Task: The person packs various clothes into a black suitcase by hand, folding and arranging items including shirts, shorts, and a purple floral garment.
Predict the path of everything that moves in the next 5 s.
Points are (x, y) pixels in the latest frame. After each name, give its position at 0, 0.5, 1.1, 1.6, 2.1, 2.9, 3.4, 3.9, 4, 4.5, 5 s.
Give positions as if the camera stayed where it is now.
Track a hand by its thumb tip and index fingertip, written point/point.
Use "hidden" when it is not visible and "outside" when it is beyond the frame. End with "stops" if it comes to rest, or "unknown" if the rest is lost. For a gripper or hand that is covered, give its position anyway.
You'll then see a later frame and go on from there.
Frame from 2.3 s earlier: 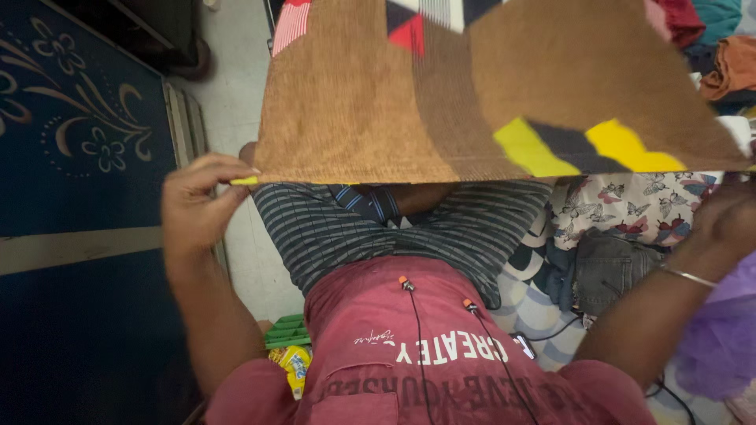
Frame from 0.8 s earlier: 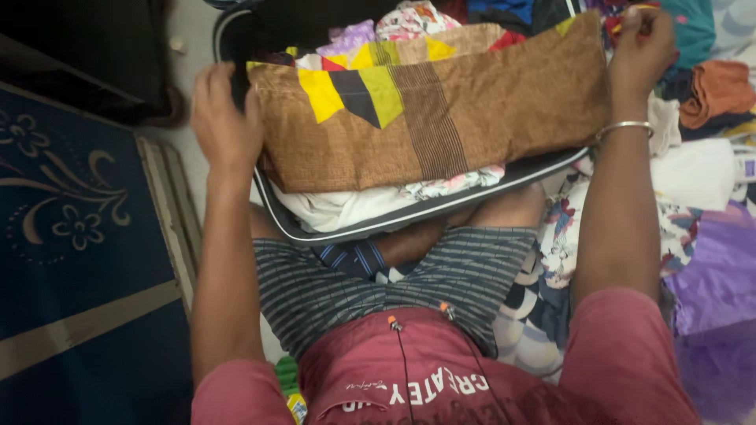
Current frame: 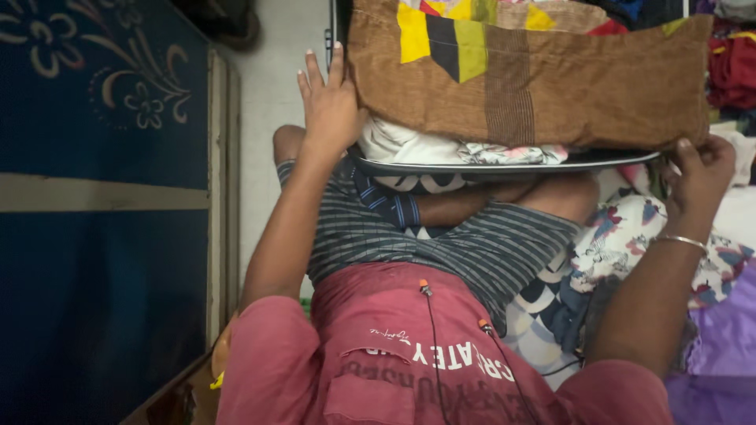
brown geometric-patterned cloth: (520, 83) (523, 83) (547, 73) (515, 144) (513, 154) (576, 44) (521, 115) (507, 129) (506, 129) (504, 133) (506, 138)
left hand: (363, 107)/(347, 60) (374, 120)/(361, 98) (341, 60)/(332, 52) (339, 162)/(331, 158) (342, 177)/(343, 170) unknown
right hand: (682, 149)/(702, 139) (723, 145)/(727, 142) outside (734, 196)/(732, 197) (734, 205)/(726, 205) outside (740, 176)/(735, 177) (664, 202)/(671, 199) (659, 204)/(660, 202) (654, 209)/(643, 213) (684, 207)/(680, 209)

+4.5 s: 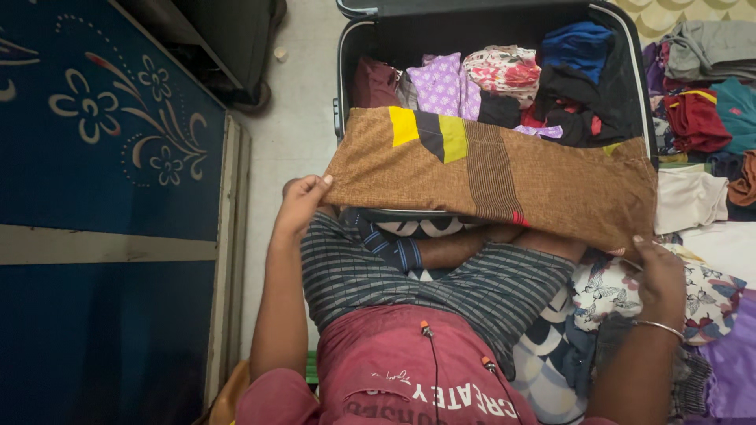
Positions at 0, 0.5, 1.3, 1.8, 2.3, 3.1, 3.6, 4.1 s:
brown geometric-patterned cloth: (490, 175) (492, 179) (496, 174) (494, 180) (490, 176) (487, 164) (499, 161) (495, 156)
left hand: (330, 178)/(330, 193) (328, 170)/(329, 185) (334, 183)/(334, 167) (333, 190)/(338, 168) (331, 180)/(333, 170) (330, 162)/(330, 160) (335, 113)/(333, 118) (356, 99)/(343, 96)
right hand: (638, 240)/(630, 244) (664, 236)/(661, 237) (648, 236)/(666, 229) (674, 242)/(683, 232) (663, 248)/(678, 228) (688, 219)/(682, 205) (689, 175)/(693, 170) (678, 125)/(681, 132)

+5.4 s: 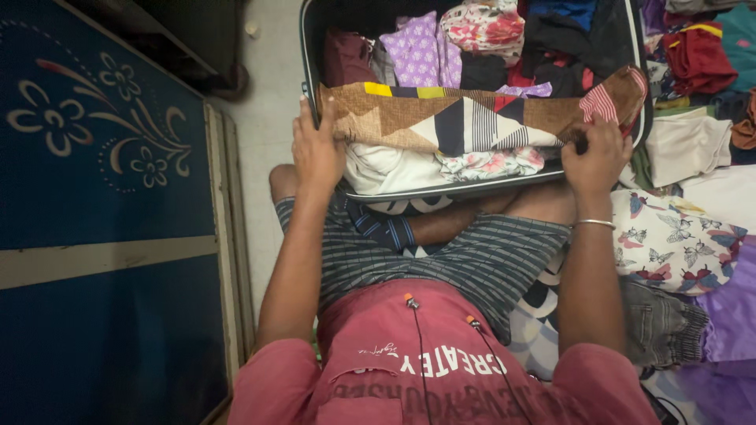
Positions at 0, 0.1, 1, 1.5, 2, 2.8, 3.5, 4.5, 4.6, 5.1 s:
brown geometric-patterned cloth: (472, 119) (475, 119) (478, 117) (474, 122) (483, 118) (494, 130) (512, 158) (493, 165) stops
left hand: (339, 140)/(327, 98) (340, 141)/(331, 101) (347, 146)/(329, 104) (347, 144)/(341, 102) (347, 140)/(353, 112) (340, 154)/(346, 136) (356, 161)/(364, 147) (349, 129)/(350, 122) (348, 124)/(348, 118) (366, 120)/(351, 91)
right hand: (572, 147)/(580, 132) (571, 146)/(578, 133) (570, 148)/(578, 136) (589, 147)/(598, 139) (624, 141)/(644, 138) (696, 108)/(689, 107) (705, 208)/(700, 197) (633, 153)/(659, 145) (644, 154)/(660, 147) (643, 157)/(666, 146)

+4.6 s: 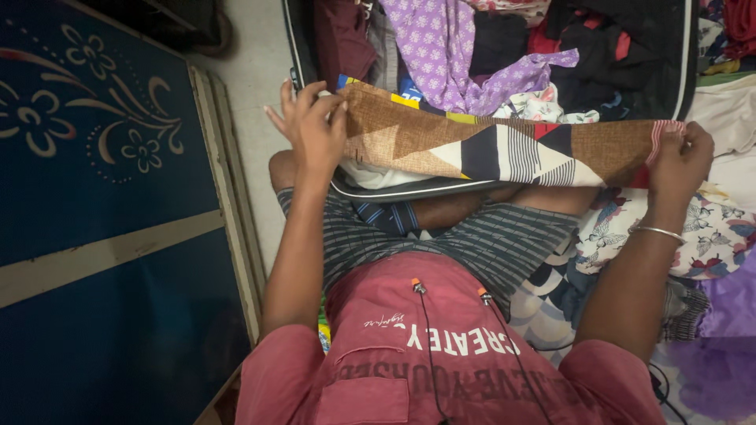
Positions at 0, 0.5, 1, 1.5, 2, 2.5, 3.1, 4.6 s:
brown geometric-patterned cloth: (502, 149) (499, 148) (505, 147) (500, 144) (499, 142) (530, 147) (443, 128) (459, 121)
left hand: (340, 109)/(340, 102) (360, 104)/(342, 72) (465, 165)/(456, 128) (420, 151)/(406, 109) (418, 150)/(403, 110) (416, 135)/(401, 106) (449, 124)/(450, 110) (397, 121)/(395, 101)
right hand: (665, 137)/(684, 129) (663, 144)/(691, 133) (520, 161)/(538, 135) (625, 142)/(643, 122) (657, 165)/(645, 155) (702, 138)/outside (465, 174)/(462, 133) (553, 122)/(552, 98)

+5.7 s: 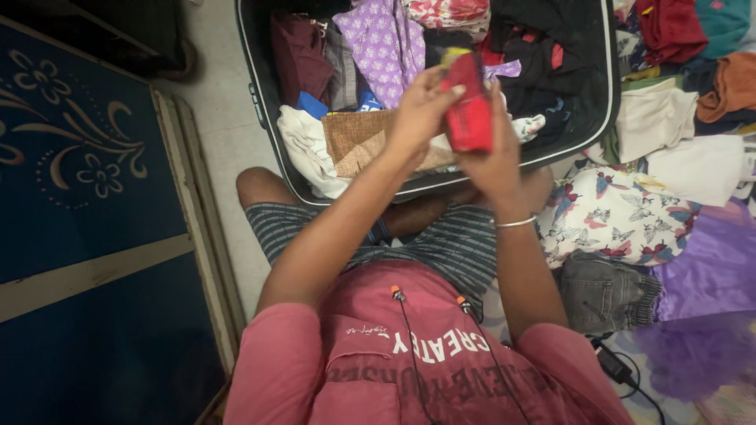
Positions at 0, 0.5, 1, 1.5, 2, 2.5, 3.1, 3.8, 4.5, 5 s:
brown geometric-patterned cloth: (437, 128) (507, 117) (437, 133) (436, 135) (436, 134) (451, 128) (402, 139) (399, 142) (421, 136) (430, 134)
left hand: (455, 88)/(447, 66) (435, 115)/(430, 105) (363, 140)/(349, 125) (365, 143)/(348, 124) (366, 139)/(347, 120) (363, 138)/(343, 120) (357, 132)/(342, 114) (352, 140)/(335, 114) (402, 133)/(406, 108) (427, 138)/(425, 121)
right hand: (457, 147)/(491, 94) (612, 78)/(613, 82) (521, 141)/(506, 98) (496, 151)/(496, 116) (527, 116)/(537, 110) (541, 106)/(554, 97) (413, 145)/(424, 121) (450, 151)/(469, 122) (434, 159)/(440, 130) (458, 145)/(465, 120)

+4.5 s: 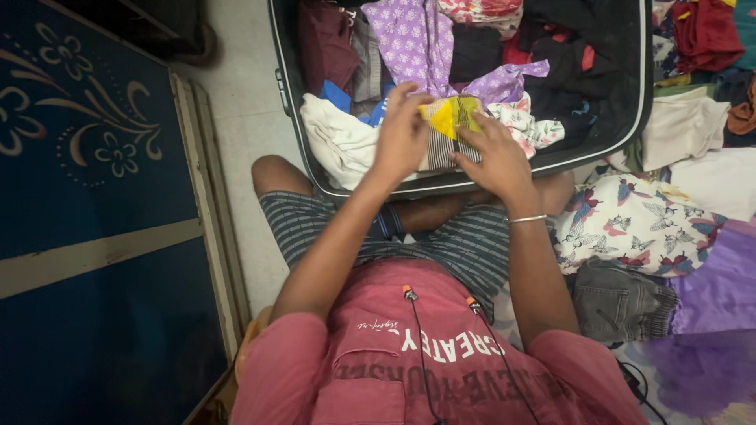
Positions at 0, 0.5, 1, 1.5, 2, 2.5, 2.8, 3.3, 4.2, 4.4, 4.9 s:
brown geometric-patterned cloth: (443, 131) (452, 130) (434, 122) (410, 93) (426, 86) (417, 109) (411, 111) (441, 113) (499, 105) (498, 107) (493, 107)
left hand: (423, 127)/(430, 102) (449, 134)/(448, 116) (429, 154)/(407, 134) (390, 107)/(401, 108) (315, 92)/(325, 73) (315, 106)/(320, 88) (315, 104)/(319, 89) (326, 106)/(321, 94) (435, 147)/(430, 109) (410, 124)/(411, 103) (430, 134)/(428, 91)
right hand: (454, 155)/(462, 126) (478, 142)/(487, 117) (439, 175)/(443, 138) (408, 142)/(433, 107) (532, 90)/(515, 73) (530, 105)/(550, 95) (445, 154)/(450, 106) (588, 91)/(577, 71) (624, 102)/(605, 86) (624, 102)/(605, 86) (603, 99)/(594, 82)

